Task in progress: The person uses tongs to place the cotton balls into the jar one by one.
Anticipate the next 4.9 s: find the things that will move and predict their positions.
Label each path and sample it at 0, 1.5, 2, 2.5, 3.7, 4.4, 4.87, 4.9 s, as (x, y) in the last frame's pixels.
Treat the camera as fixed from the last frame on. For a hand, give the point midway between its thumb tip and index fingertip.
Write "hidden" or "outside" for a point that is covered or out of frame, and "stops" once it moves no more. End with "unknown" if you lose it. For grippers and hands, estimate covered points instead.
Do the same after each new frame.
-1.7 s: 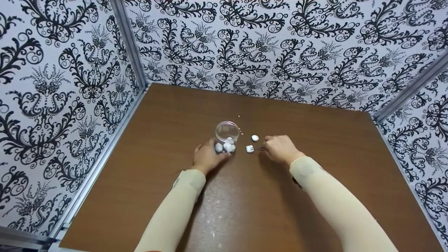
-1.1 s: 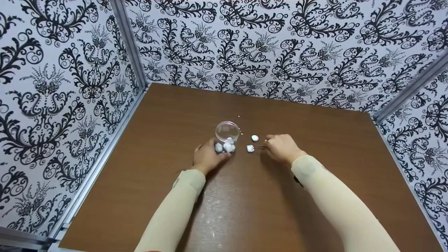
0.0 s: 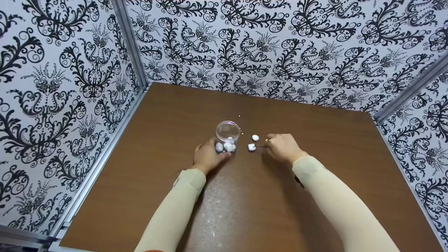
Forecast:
small metal tongs: (261, 146) (244, 126) (240, 130) (242, 130) (277, 141) stops
white cotton ball: (252, 147) (235, 127) (231, 131) (227, 145) hidden hidden hidden hidden
right hand: (269, 150) (255, 129) (251, 132) (253, 132) (288, 145) (288, 147) (284, 148) (284, 148)

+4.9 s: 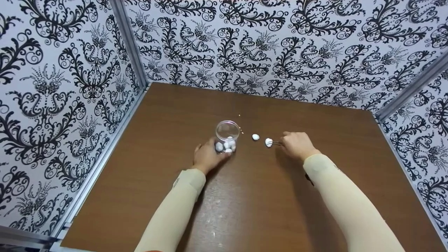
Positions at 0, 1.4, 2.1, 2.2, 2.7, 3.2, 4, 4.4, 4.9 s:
small metal tongs: (277, 143) (271, 134) (251, 123) (247, 124) (239, 128) (240, 130) (251, 125) (262, 129) (266, 135)
white cotton ball: (269, 142) (264, 133) (243, 123) (239, 123) (231, 128) (231, 131) hidden hidden hidden
right hand: (284, 147) (280, 137) (260, 126) (257, 127) (250, 131) (250, 132) (259, 129) (269, 132) (274, 138)

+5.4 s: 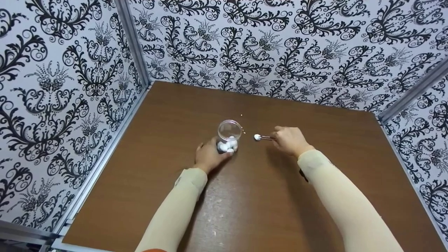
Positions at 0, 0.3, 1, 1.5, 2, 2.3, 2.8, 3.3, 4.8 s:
small metal tongs: (266, 137) (267, 136) (266, 137) (267, 137) (270, 135) (269, 132) (261, 125) (246, 127) (264, 137)
white cotton ball: (258, 137) (258, 137) (257, 137) (258, 137) (260, 135) (259, 132) (251, 123) (235, 127) hidden
right hand: (275, 141) (277, 140) (274, 141) (276, 139) (280, 138) (278, 135) (271, 127) (255, 129) (272, 140)

